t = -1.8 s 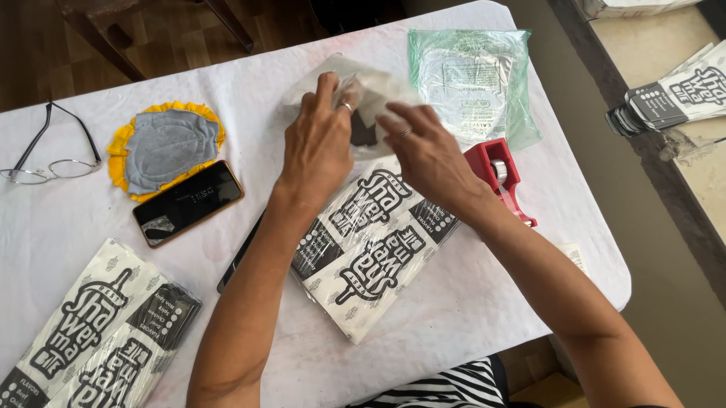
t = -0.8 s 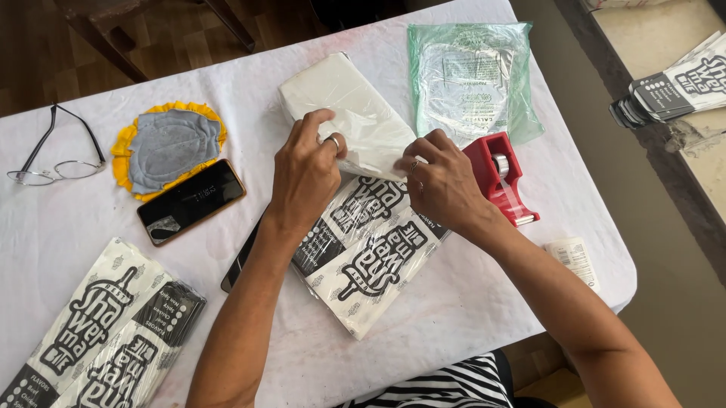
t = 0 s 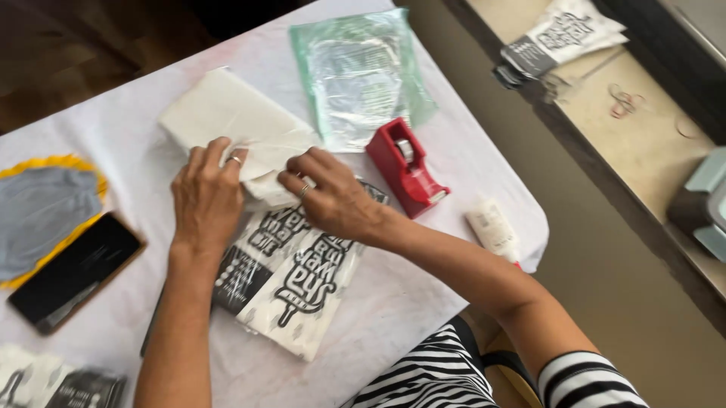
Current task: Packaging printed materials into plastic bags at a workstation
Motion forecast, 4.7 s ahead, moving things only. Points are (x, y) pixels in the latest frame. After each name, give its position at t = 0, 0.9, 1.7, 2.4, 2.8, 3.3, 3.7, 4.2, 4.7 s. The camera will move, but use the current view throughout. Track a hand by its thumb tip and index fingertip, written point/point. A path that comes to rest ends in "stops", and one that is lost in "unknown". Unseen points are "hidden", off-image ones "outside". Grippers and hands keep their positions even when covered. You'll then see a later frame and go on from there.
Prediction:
clear plastic bag of white papers and stationery: (240, 130) (234, 128) (245, 130) (267, 141) (273, 142) (279, 151) (290, 184) (271, 182) (270, 176)
left hand: (235, 171)/(241, 153) (211, 137)/(216, 141) (235, 168)/(246, 143) (219, 123)/(230, 122) (254, 181)/(258, 152) (238, 149)/(251, 141) (241, 181)/(259, 187) (272, 225)/(265, 164) (238, 183)/(260, 156)
right hand: (299, 182)/(277, 181) (289, 177)/(244, 145) (299, 177)/(300, 183) (302, 184)/(283, 187) (294, 168)/(294, 177) (295, 208)/(289, 202) (331, 267)/(319, 249) (297, 173)/(283, 165) (287, 224)/(269, 161)

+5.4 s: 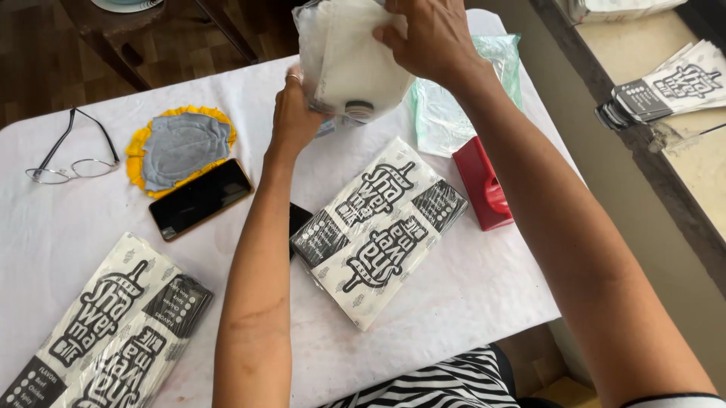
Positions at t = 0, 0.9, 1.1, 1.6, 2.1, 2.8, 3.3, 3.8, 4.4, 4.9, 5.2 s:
clear plastic bag of white papers and stationery: (352, 62) (371, 121) (374, 125) (367, 124) (373, 119) (368, 116) (366, 119) (367, 121) (342, 130) (359, 128) (351, 125)
white paper sheet with printed edge: hidden hidden hidden hidden hidden hidden hidden (412, 101) (441, 91) (528, 84) (503, 117)
left hand: (333, 119)/(308, 70) (321, 107)/(316, 89) (315, 132)/(314, 96) (327, 151)/(333, 126) (339, 141)/(338, 104) (348, 120)/(345, 100) (360, 145)/(353, 109) (373, 149)/(360, 108) (396, 153)/(397, 120) (439, 153)/(429, 139) (416, 141)/(418, 138)
right hand: (379, 35)/(390, 9) (415, 114)/(423, 126) (424, 110)/(437, 115) (426, 82)/(436, 91) (425, 104)/(430, 102) (430, 95)/(442, 90) (424, 111)/(444, 90) (440, 95)/(441, 93) (493, 83)/(495, 80) (583, 96)/(600, 93) (563, 134)/(577, 132)

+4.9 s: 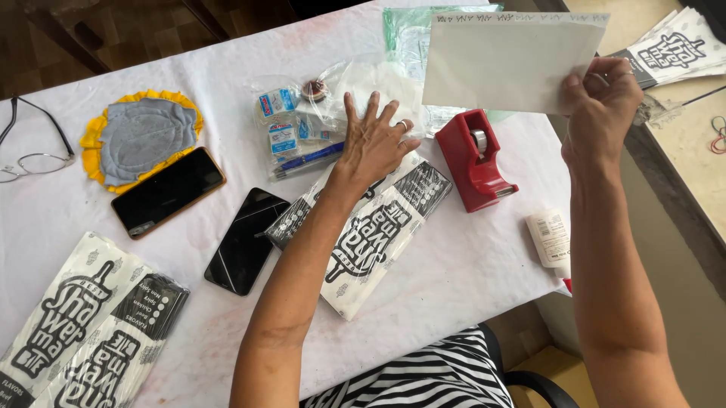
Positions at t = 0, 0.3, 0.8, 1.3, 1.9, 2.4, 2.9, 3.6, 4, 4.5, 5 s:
wrapped pack of printed shawarma wrappers: (369, 224) (369, 224) (369, 224) (369, 224) (358, 227) (363, 262) (500, 223) (81, 333) (83, 349) (96, 345) (96, 345)
white paper sheet with printed edge: (510, 62) (482, 98) (503, 127) (390, 208) (279, 341) (272, 343) (345, 293) (383, 283) stops
left hand: (419, 140)/(409, 125) (395, 127)/(397, 124) (402, 123)/(407, 101) (372, 227)/(354, 211) (254, 352)/(232, 327) (253, 348)/(220, 323) (317, 305)/(285, 271) outside outside (135, 333)/(113, 332) (370, 285)/(344, 245)
right hand: (567, 75)/(585, 71) (547, 117)/(561, 115) (566, 158)/(579, 151) (462, 243)/(466, 220) (413, 196)/(432, 162) (426, 265)/(441, 245) (551, 243)/(564, 230) (132, 286)/(119, 243) (179, 282)/(166, 260) (516, 216)/(512, 195) (571, 254)/(588, 236)

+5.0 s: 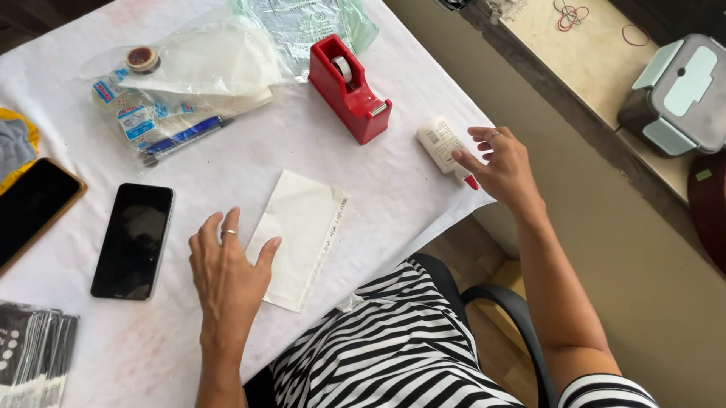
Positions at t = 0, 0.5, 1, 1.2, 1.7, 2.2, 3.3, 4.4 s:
white paper sheet with printed edge: (297, 240) (302, 241) (275, 209) (261, 207) stops
white glue bottle with red cap: (445, 147) (421, 168) (332, 165) (310, 172) (299, 220) (336, 220) (336, 185) (332, 181)
left hand: (275, 244)/(234, 212) (291, 249)/(245, 223) (272, 219)/(233, 215) (293, 222)/(253, 185) (315, 249)/(311, 190) (324, 239)/(329, 196) (328, 199)/(325, 158) (163, 139)/(115, 116)
right hand: (455, 154)/(468, 135) (418, 191)/(436, 154) (349, 186)/(341, 144) (329, 191)/(314, 149) (340, 201)/(326, 185) (347, 196)/(360, 217) (349, 173)/(363, 186) (248, 65)/(238, 45)

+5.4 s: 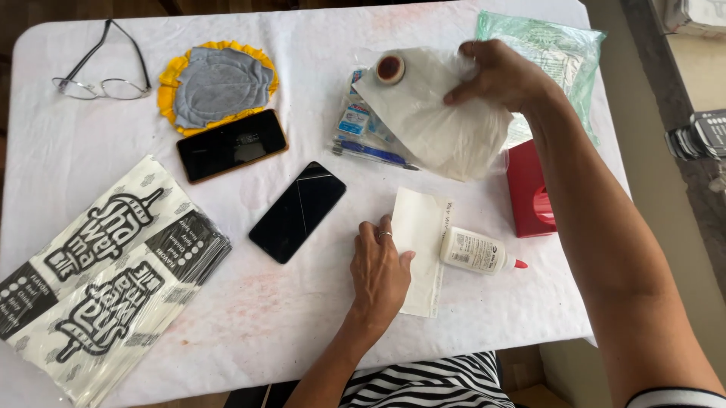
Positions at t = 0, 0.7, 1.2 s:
clear plastic bag of white papers and stationery: (420, 111) (541, 73) (539, 78)
white paper sheet with printed edge: (415, 252) (420, 193) (432, 195)
left hand: (411, 256)/(385, 219) (404, 190)/(390, 157) (423, 206)/(421, 187)
right hand: (449, 101)/(458, 76) (545, 99)/(562, 98) (552, 103)/(580, 111)

